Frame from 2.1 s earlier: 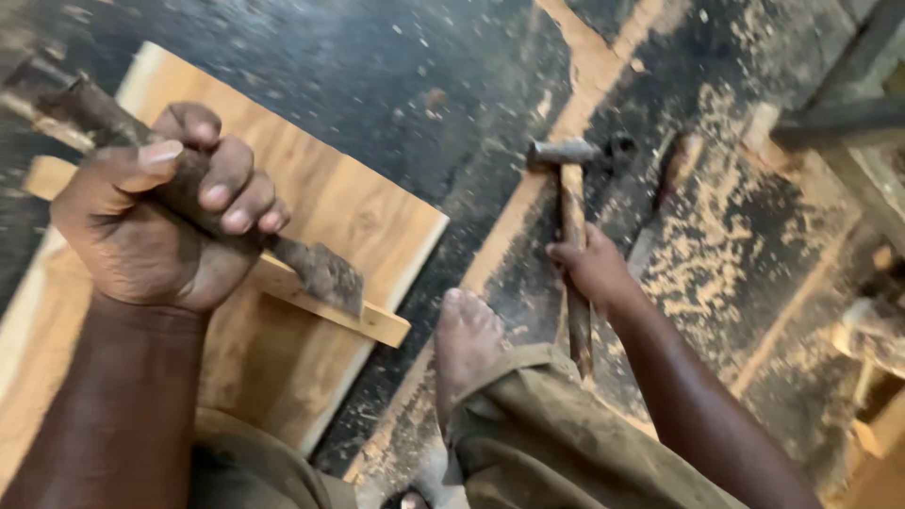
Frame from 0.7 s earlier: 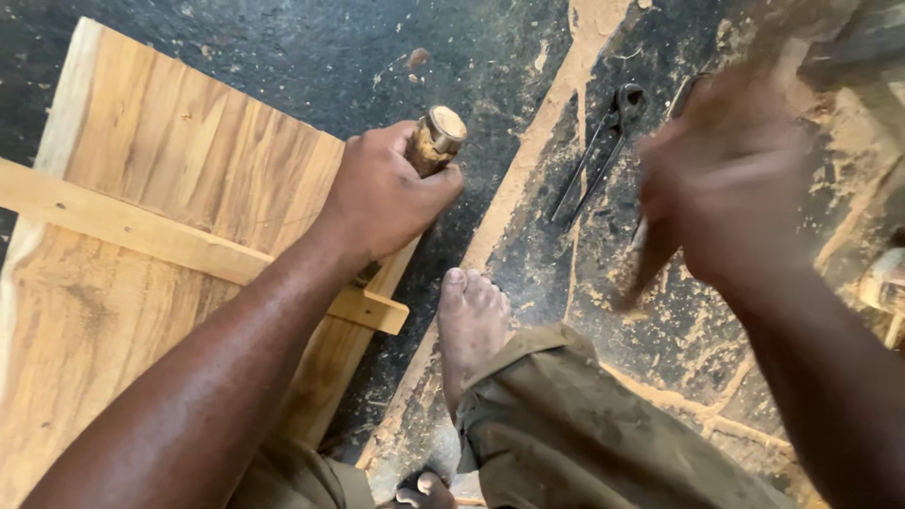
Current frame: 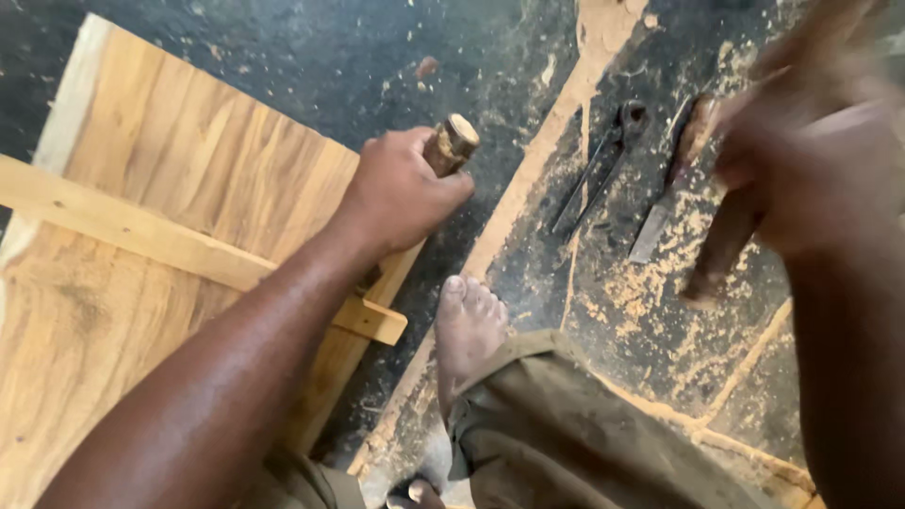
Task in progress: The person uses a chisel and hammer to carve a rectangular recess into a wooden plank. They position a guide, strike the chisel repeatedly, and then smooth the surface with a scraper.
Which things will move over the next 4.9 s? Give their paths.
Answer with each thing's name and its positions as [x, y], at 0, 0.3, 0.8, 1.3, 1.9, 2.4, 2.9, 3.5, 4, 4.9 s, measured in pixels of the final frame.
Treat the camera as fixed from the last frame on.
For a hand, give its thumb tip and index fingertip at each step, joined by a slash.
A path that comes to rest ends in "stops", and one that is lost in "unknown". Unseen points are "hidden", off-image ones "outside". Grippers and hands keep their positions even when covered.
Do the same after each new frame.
ball-peen hammer with wooden handle: [785, 99] [593, 123] [594, 108] [591, 148] [570, 242] [551, 278] stops
wide chisel with dark worn handle: [413, 205] [415, 190] [403, 198] [405, 211] [416, 205] [412, 219] [412, 219] [410, 230] [418, 248] [437, 237]
wide chisel with yellow and maroon handle: [674, 178] [674, 178] [674, 178] [674, 178] [674, 178] [708, 176] [150, 175] [361, 191] [339, 177] [363, 162]
left hand: [468, 171]/[442, 162] [466, 165]/[438, 162] [456, 182]/[430, 171] [458, 170]/[434, 150] [470, 179]/[439, 149] [328, 189]/[309, 162] [278, 74]/[248, 47] [441, 114]/[418, 124] [427, 84]/[397, 127] [468, 81]/[424, 116]
right hand: [752, 95]/[756, 85] [629, 170]/[627, 158] [650, 125]/[644, 116] [609, 175]/[603, 160] [558, 270]/[561, 248] [694, 171]/[716, 168] [501, 129]/[510, 108] [444, 107]/[431, 103] [458, 129]/[465, 117] [478, 129]/[485, 121]

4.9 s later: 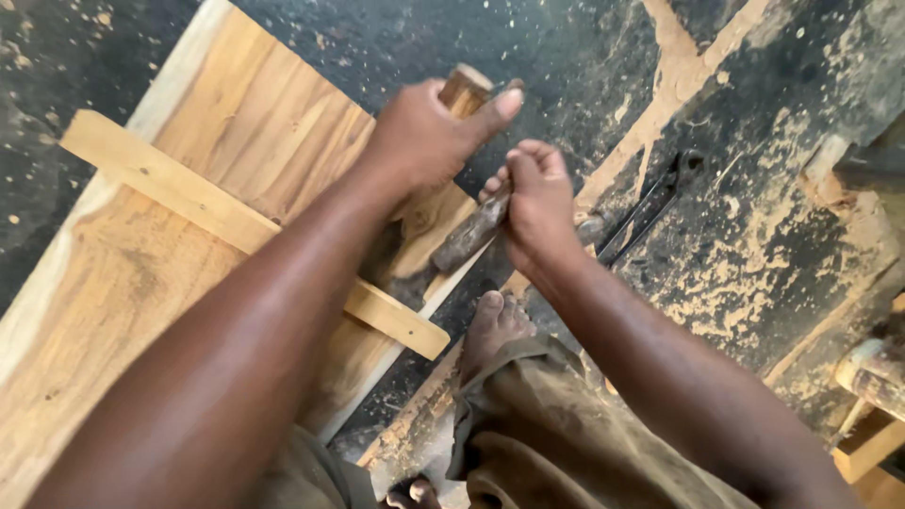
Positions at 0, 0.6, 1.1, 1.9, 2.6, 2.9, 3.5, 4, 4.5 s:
wide chisel with dark worn handle: [458, 246] [459, 260] [442, 289] [398, 277] [382, 271] [374, 272] [361, 274] [359, 281] [353, 274]
wide chisel with yellow and maroon handle: [424, 170] [418, 172] outside outside outside outside outside outside outside
left hand: [522, 115]/[471, 137] [527, 113]/[471, 125] outside [72, 358]/[58, 345] [37, 337]/[45, 338] outside outside/[4, 348] outside/[3, 323] [3, 316]/[15, 323]
right hand: [512, 155]/[518, 148] [502, 169]/[508, 162] [474, 247]/[495, 240] [440, 288]/[458, 231] [437, 280]/[456, 243] [429, 285]/[445, 240] [423, 285]/[430, 236] stops

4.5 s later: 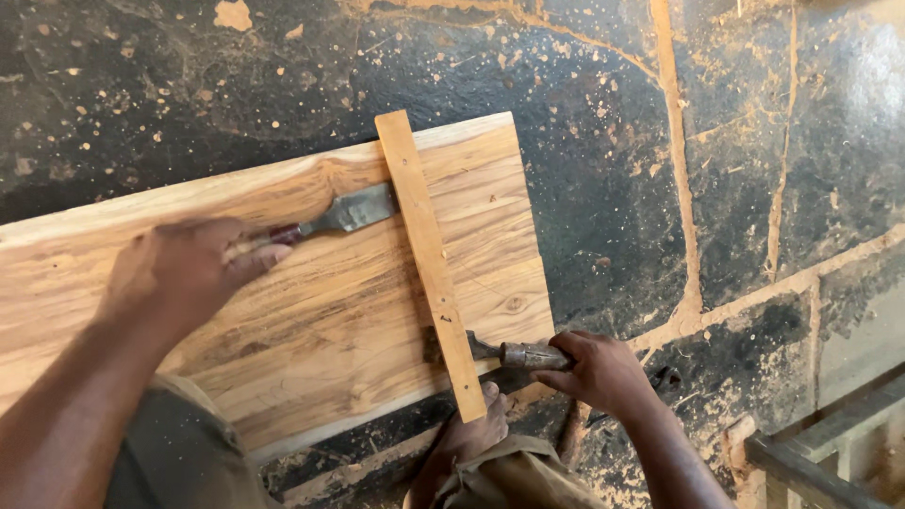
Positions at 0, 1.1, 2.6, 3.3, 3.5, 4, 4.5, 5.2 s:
ball-peen hammer with wooden handle: [577, 420] [577, 420] [577, 420] [577, 420] [577, 420] [575, 407] [629, 318] [599, 305]
wide chisel with dark worn handle: [518, 355] [509, 349] [680, 297] stops
wide chisel with yellow and maroon handle: [286, 235] [305, 219] [379, 234] stops
narrow wooden strip with nails: [431, 266] [431, 266] [429, 242] [401, 198] [442, 241] [436, 246] [443, 250] [513, 286]
left hand: [285, 262]/[248, 257] [300, 258]/[253, 273] [433, 349]/[398, 353] [384, 297]/[357, 273] [394, 292]/[388, 242] [375, 299]/[359, 256] [383, 306]/[365, 252] [509, 335]/[483, 331]
right hand: [539, 381]/[551, 348] [537, 374]/[562, 374] [599, 361]/[595, 350] [534, 458]/[537, 428] [642, 442]/[651, 422] [564, 422]/[559, 417] [601, 374]/[611, 374] [576, 345]/[595, 332]

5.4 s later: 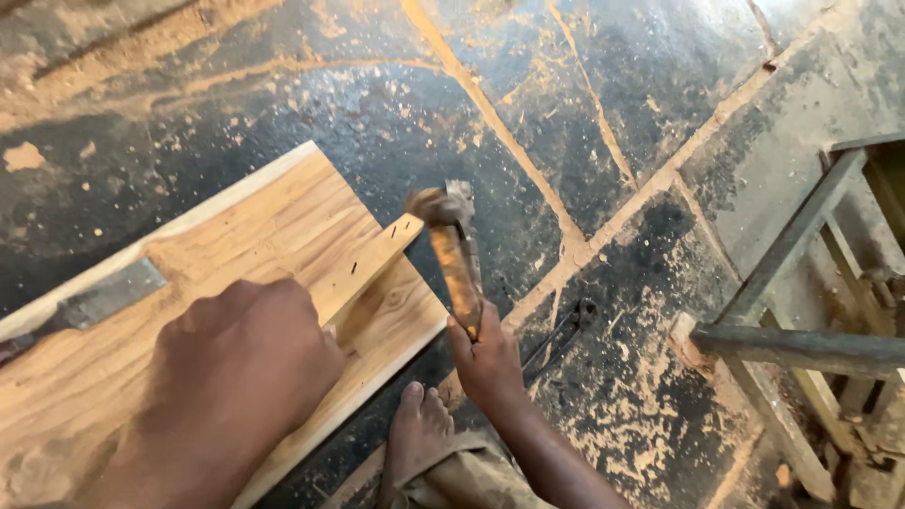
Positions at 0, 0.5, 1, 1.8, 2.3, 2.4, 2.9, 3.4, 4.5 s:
ball-peen hammer with wooden handle: [455, 276] [464, 269] [479, 289] [460, 287] [475, 278] [456, 289] [473, 273] [438, 270] [446, 257]
narrow wooden strip with nails: [328, 297] [310, 307] [311, 297] [319, 303] [322, 286] [321, 304] [336, 283] [346, 269] [343, 273]
left hand: [316, 334]/[293, 342] [282, 365]/[254, 351] [244, 378]/[233, 329] [245, 373]/[236, 328] [247, 370]/[238, 328] [250, 369]/[239, 327] [278, 365]/[263, 326] [294, 348]/[279, 305] [297, 344]/[283, 305]
right hand: [456, 321]/[474, 298] [461, 322]/[475, 308] [470, 328]/[485, 319] [464, 325]/[484, 314] [472, 320]/[490, 312] [465, 323]/[484, 308] [469, 312]/[485, 303] [463, 313]/[484, 292] [462, 306]/[486, 294]

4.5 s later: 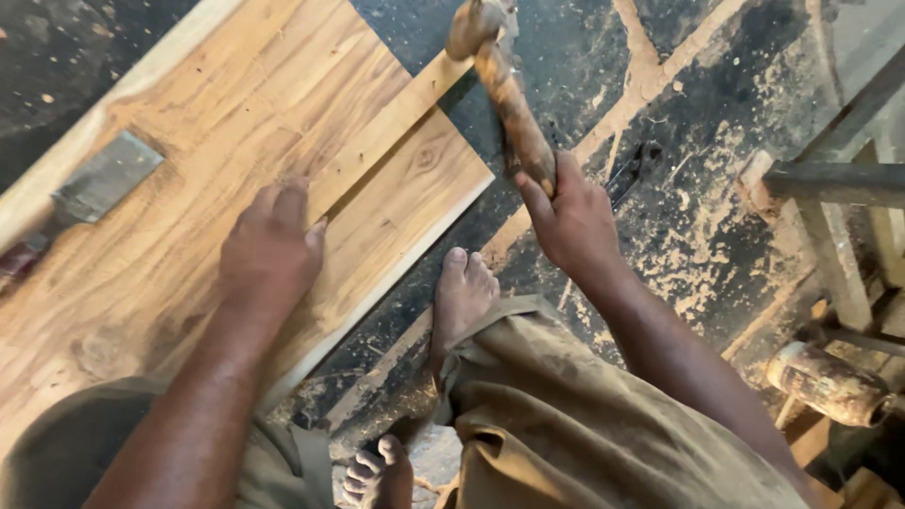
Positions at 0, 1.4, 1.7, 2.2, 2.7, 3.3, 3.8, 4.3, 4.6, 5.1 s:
ball-peen hammer with wooden handle: [516, 116] [502, 122] [565, 143] [535, 124] [503, 125] [502, 115] [536, 107] [506, 119] [495, 148] [521, 98]
narrow wooden strip with nails: [375, 141] [376, 140] [396, 122] [411, 74] [406, 78] [420, 67] [423, 57] [414, 68] [419, 61] [422, 57]
left hand: [324, 226]/[304, 178] [321, 230]/[300, 178] [362, 206]/[330, 165] [391, 146]/[357, 114] [393, 127]/[365, 96] [393, 133]/[362, 105] [392, 130]/[361, 104] [392, 126]/[361, 97] stops
right hand: [521, 188]/[551, 175] [513, 180]/[541, 166] [549, 203]/[562, 209] [530, 197]/[547, 186] [509, 187]/[530, 172] [507, 177]/[533, 161] [517, 167]/[539, 155] [504, 179]/[528, 163] [494, 188]/[523, 166] [509, 168]/[534, 170]

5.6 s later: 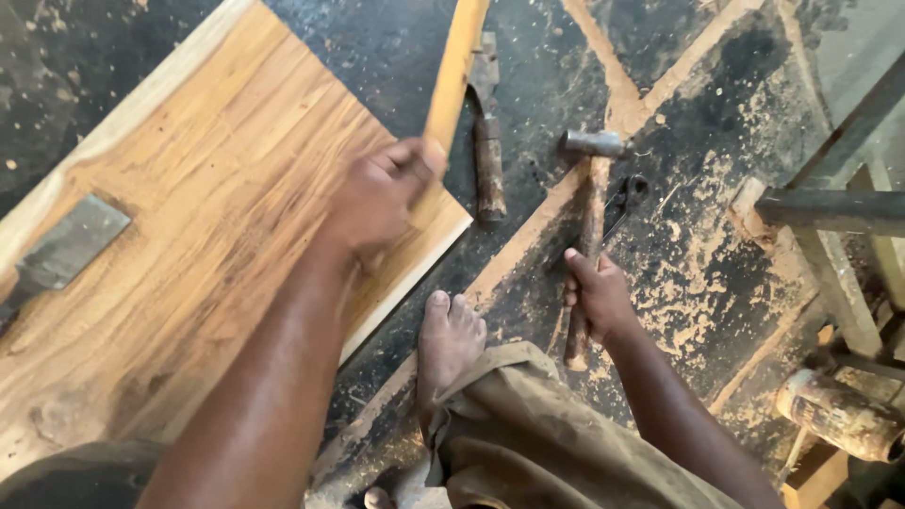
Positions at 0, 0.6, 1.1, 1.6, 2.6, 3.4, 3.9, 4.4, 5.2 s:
ball-peen hammer with wooden handle: [591, 226] [594, 237] [591, 239] [594, 235] [546, 140] [531, 145] [572, 212] [587, 269] [550, 250]
wide chisel with yellow and maroon handle: [20, 294] [20, 294] [20, 294] [20, 294] [20, 294] [20, 294] [20, 294] [20, 294] outside
narrow wooden strip with nails: [441, 120] [349, 163] [346, 195] [366, 215] [370, 211] [367, 208] [372, 262] outside hidden
left hand: [441, 149]/[432, 142] [360, 216]/[356, 177] [341, 239]/[304, 193] [363, 256]/[327, 228] [350, 252]/[332, 240] [349, 252]/[333, 238] [378, 280]/[353, 247] outside [41, 313]/outside
right hand: [569, 252]/[575, 263] [566, 264]/[572, 273] [564, 262]/[573, 270] [568, 257]/[574, 257] [536, 210]/[564, 175] [521, 218]/[556, 174] [546, 264]/[552, 248] [557, 294]/[565, 276] [473, 266]/[491, 234]

